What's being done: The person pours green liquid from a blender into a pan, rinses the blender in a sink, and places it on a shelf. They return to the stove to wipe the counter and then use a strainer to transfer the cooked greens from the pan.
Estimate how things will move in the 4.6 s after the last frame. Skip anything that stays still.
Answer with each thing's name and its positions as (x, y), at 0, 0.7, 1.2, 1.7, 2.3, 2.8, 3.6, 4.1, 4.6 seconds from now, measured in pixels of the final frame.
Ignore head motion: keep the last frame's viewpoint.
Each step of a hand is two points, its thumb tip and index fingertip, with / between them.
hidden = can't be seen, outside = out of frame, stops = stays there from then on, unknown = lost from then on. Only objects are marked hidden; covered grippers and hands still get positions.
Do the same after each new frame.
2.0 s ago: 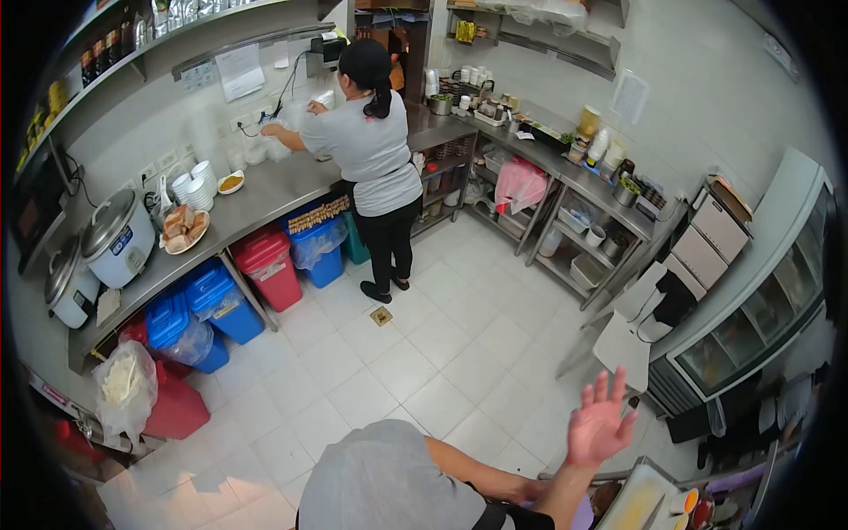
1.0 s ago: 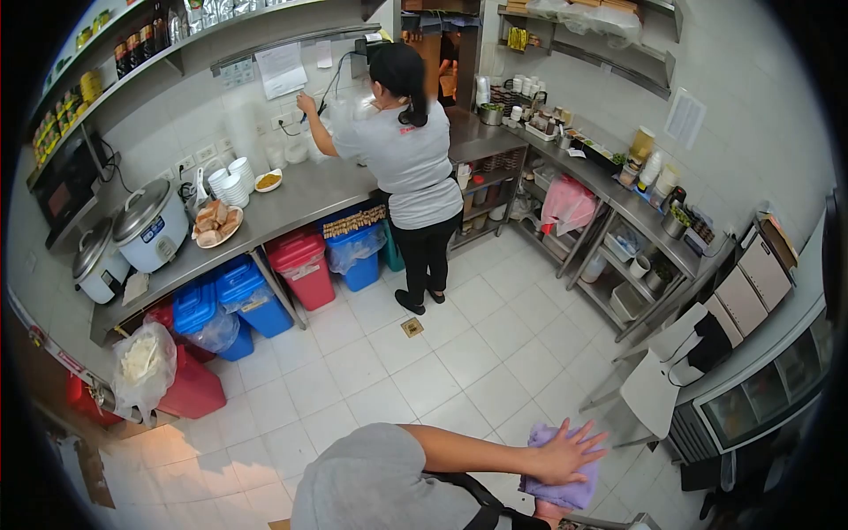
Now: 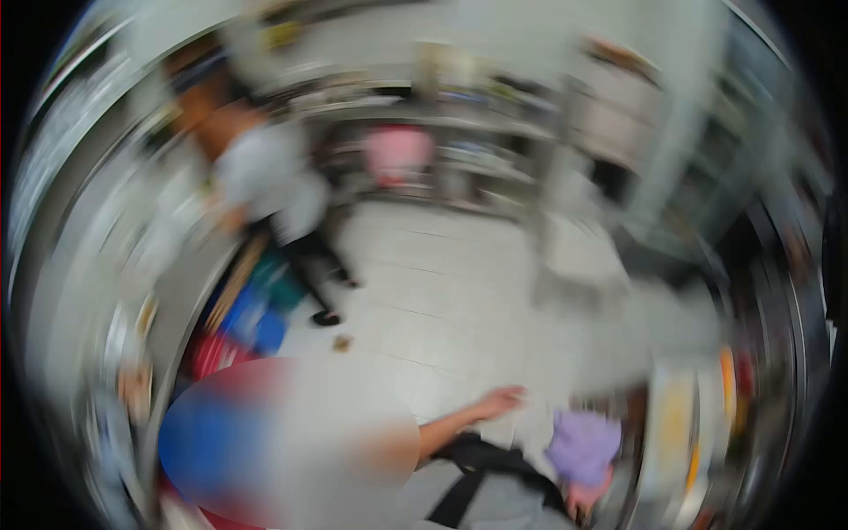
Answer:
folded purple cloth: (583, 445) outside (673, 520) (673, 520) hidden hidden hidden hidden hidden
left hand: (522, 405)/(526, 395) (523, 339)/(521, 334) (565, 323)/(560, 327) (614, 266)/(617, 271) (682, 291)/(676, 292) (747, 319)/(745, 320) (792, 332)/(791, 333) unknown
right hand: (609, 456)/(598, 436) outside outside (660, 502)/(664, 512) (691, 387)/(688, 395) (730, 362)/(727, 368) unknown

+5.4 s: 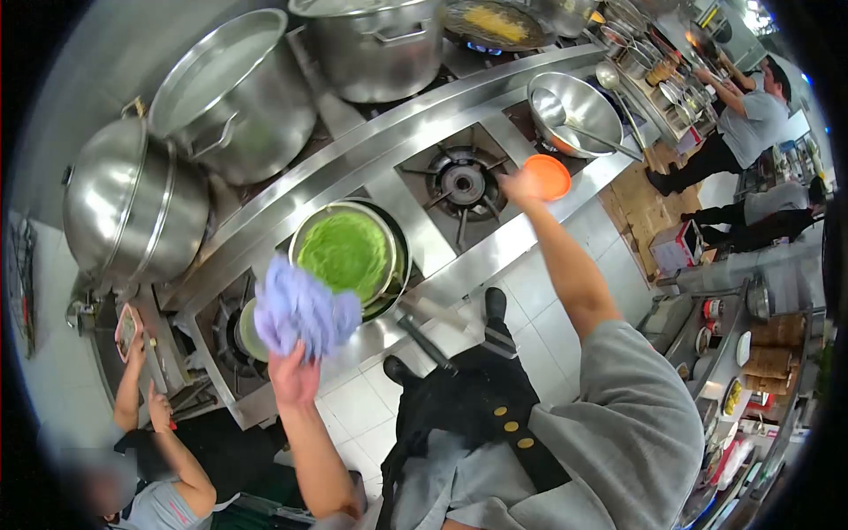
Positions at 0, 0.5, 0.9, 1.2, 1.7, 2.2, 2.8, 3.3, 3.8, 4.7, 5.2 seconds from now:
crumpled lavender-blue cloth: (305, 310) (498, 117) (510, 154) (548, 184) (465, 374) (306, 399) (285, 378) (240, 409) (262, 401) stops
round orange lid: (545, 178) (535, 180) (618, 233) (610, 209) (532, 188) stops
left hand: (301, 343)/(290, 310) (496, 126)/(495, 109) (525, 154)/(521, 145) (551, 193)/(556, 185) (450, 386)/(447, 378) (335, 403)/(314, 397) (271, 395)/(261, 387) (250, 420)/(243, 408) (317, 421)/(307, 414) (355, 263)/(328, 248) (360, 238)/(333, 221)
right hand: (501, 181)/(513, 180) (559, 186)/(561, 187) (630, 240)/(629, 242) (626, 216)/(625, 217) (552, 188)/(556, 185) (537, 283)/(535, 277) (514, 382)/(513, 379) (518, 403)/(515, 399) (471, 320)/(458, 313) (450, 338)/(442, 331) (449, 343)/(429, 323)

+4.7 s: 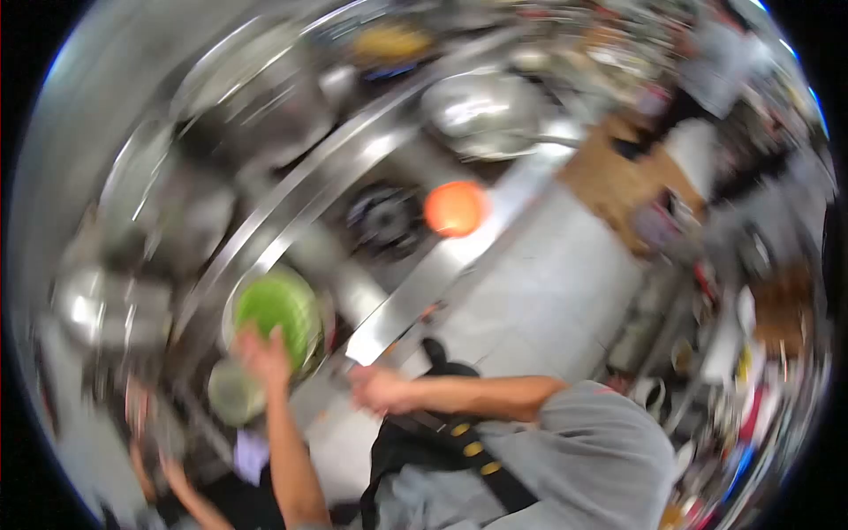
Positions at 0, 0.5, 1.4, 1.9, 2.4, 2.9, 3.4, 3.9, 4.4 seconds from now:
left hand: (276, 332)/(252, 323) (278, 307)/(254, 296) (280, 293)/(255, 290) (259, 274)/(233, 276) (267, 301)/(246, 288) unknown
right hand: (359, 394)/(353, 388) (355, 401)/(340, 381) (344, 397)/(334, 393) (349, 398)/(332, 388) (349, 389)/(345, 386) (349, 395)/(342, 392) (354, 389)/(351, 387) (352, 395)/(348, 392) (356, 388)/(351, 385)

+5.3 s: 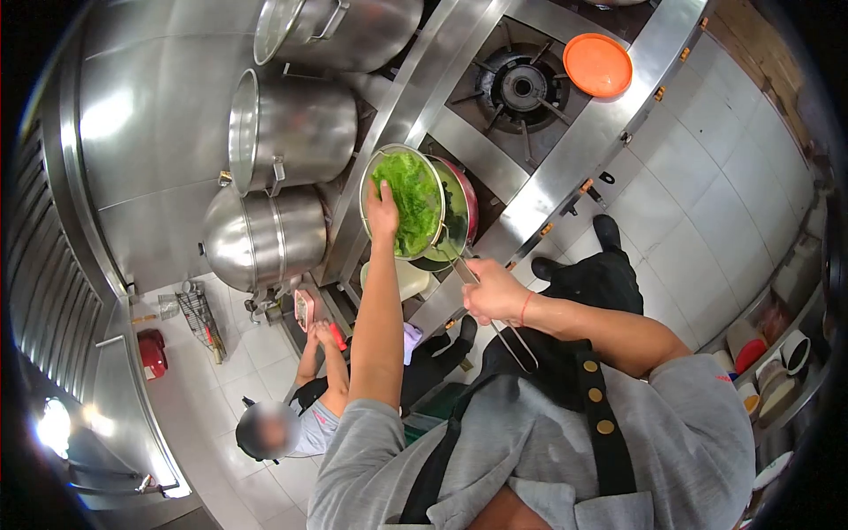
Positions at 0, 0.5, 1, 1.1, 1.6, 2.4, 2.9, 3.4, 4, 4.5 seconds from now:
long-handled metal strainer with greens: (403, 201) (398, 204) (392, 207) (390, 213) (396, 213) (409, 209) (401, 209) (425, 208) (394, 218) (389, 214)
left hand: (390, 185)/(372, 177) (408, 196)/(383, 190) (384, 190)/(363, 182) (383, 188)/(364, 176) (396, 186)/(377, 177) (391, 200)/(378, 184) (391, 203)/(379, 191) (404, 202)/(387, 191) (392, 186)/(371, 179) (391, 168)/(370, 175)
right hand: (464, 292)/(461, 286) (457, 297)/(457, 296) (466, 301)/(468, 297) (468, 305)/(468, 299) (473, 299)/(472, 293) (479, 293)/(476, 287) (474, 295)/(471, 290) stops

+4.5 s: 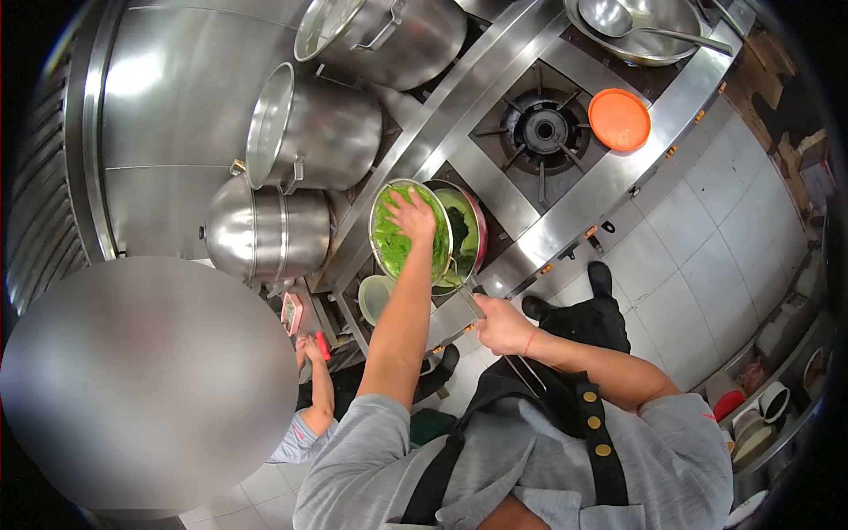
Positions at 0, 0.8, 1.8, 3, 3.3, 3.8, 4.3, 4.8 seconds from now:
left hand: (412, 189)/(389, 192) (412, 198)/(393, 197) (397, 197)/(380, 200) (404, 224)/(386, 212) (402, 218)/(385, 207) (407, 215)/(388, 207) (415, 209)/(393, 204) (418, 217)/(399, 205)
right hand: (480, 326)/(478, 312) (484, 321)/(483, 317) (488, 321)/(482, 312) (486, 320)/(489, 315) (481, 331)/(479, 326) (477, 335)/(478, 330) (483, 334)/(486, 326) (482, 323)/(483, 317)

